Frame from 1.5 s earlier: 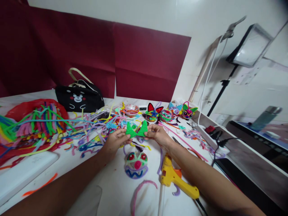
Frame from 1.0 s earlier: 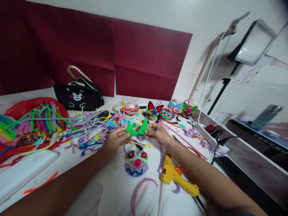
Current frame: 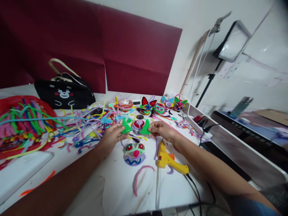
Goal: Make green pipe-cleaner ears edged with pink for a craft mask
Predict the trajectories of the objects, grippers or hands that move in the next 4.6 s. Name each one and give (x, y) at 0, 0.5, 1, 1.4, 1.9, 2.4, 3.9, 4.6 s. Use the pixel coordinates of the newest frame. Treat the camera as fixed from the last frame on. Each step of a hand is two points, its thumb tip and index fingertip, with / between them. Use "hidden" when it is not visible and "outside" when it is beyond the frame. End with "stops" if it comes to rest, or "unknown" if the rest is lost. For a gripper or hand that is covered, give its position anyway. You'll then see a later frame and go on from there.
green triangular pipe-cleaner ear: (126, 127) (123, 132) (122, 128) (123, 130) (122, 130) (121, 131) (122, 133) (120, 132)
green triangular pipe-cleaner ear: (145, 128) (151, 134) (149, 136) stops
left hand: (126, 128)/(124, 125) (127, 127)/(125, 129) (123, 122)/(121, 125) (126, 125)/(124, 127) (125, 125)/(123, 127) (124, 124)/(122, 127) (125, 126)/(123, 130) (122, 125)/(121, 128)
right hand: (147, 132)/(151, 129) (152, 133)/(156, 136) (189, 87)/(180, 87) (156, 140)/(153, 139) (156, 117)/(150, 115) (197, 95)/(202, 80) (168, 108)/(168, 97) (168, 109)/(167, 97)

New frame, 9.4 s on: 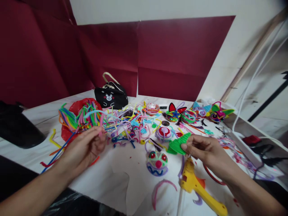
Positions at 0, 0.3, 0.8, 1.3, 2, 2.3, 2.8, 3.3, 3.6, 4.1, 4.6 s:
green triangular pipe-cleaner ear: (179, 144) (182, 144) (183, 137) (178, 131) (168, 136) (169, 136) (167, 127) (170, 132) (170, 135) (169, 136) (168, 137)
long pink pipe cleaner: hidden (112, 109) (135, 88) (152, 103) (148, 84) (163, 78) (203, 110) (206, 115) (208, 110) (213, 110) (215, 112)
right hand: (180, 146)/(193, 154) (184, 146)/(196, 155) (184, 140)/(192, 145) (180, 132)/(184, 135) (160, 124)/(160, 124) (162, 116)/(164, 123) (186, 128)/(181, 128) (180, 136)/(179, 131) (177, 139)/(179, 132) (176, 140)/(179, 135) (173, 141)/(179, 136)

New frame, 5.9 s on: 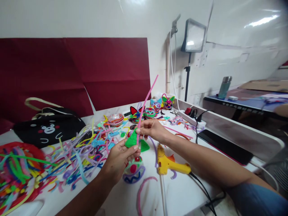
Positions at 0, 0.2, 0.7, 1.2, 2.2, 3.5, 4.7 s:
green triangular pipe-cleaner ear: (132, 139) (132, 140) (132, 141) (131, 140) (129, 137) (123, 134) (130, 124)
long pink pipe cleaner: (143, 109) (141, 109) (136, 111) (135, 113) (135, 112) (137, 123) (137, 123)
yellow hot glue gun: (169, 164) (169, 164) (169, 164) (169, 164) (169, 164) (167, 157) (158, 136)
left hand: (140, 145)/(136, 142) (141, 146)/(136, 142) (141, 147)/(137, 144) (139, 146)/(137, 144) (136, 142)/(133, 142) (128, 137)/(125, 137) (134, 126)/(132, 126)
right hand: (135, 131)/(138, 133) (135, 131)/(137, 134) (134, 133)/(136, 136) (134, 130)/(137, 138) (134, 134)/(139, 136) (175, 163)/(169, 154) (156, 144)/(154, 144)

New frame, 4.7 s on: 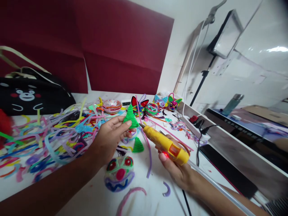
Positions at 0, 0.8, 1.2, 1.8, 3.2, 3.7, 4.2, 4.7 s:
green triangular pipe-cleaner ear: (131, 118) (130, 118) (133, 121) (136, 124) (130, 118) (133, 121) (136, 125) (139, 129)
left hand: (135, 123)/(133, 121) (135, 124)/(133, 122) (136, 125)/(135, 124) (138, 129)/(137, 129) (131, 121)/(131, 122) (134, 124)/(134, 125) (136, 127)/(135, 128) (140, 131)/(139, 132)

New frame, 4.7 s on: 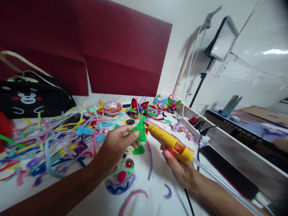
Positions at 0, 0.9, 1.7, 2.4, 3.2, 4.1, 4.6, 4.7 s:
green triangular pipe-cleaner ear: (140, 131) (141, 132) (140, 132) (139, 131) (138, 128) (133, 123) (130, 120) (129, 118)
yellow hot glue gun: (171, 143) (173, 141) (171, 142) (170, 143) (169, 146) (167, 150) (165, 152) (164, 151)
left hand: (141, 132)/(140, 134) (142, 134)/(142, 135) (141, 133)/(141, 134) (139, 132)/(139, 132) (138, 130)/(137, 131) (135, 125)/(134, 126) (133, 122)/(131, 123) (131, 121)/(129, 121)
right hand: (164, 153)/(161, 151) (167, 150)/(164, 149) (165, 152)/(163, 150) (165, 154)/(163, 154) (164, 156)/(162, 158) (162, 159)/(162, 161) (160, 161)/(160, 163) (159, 160)/(160, 160)

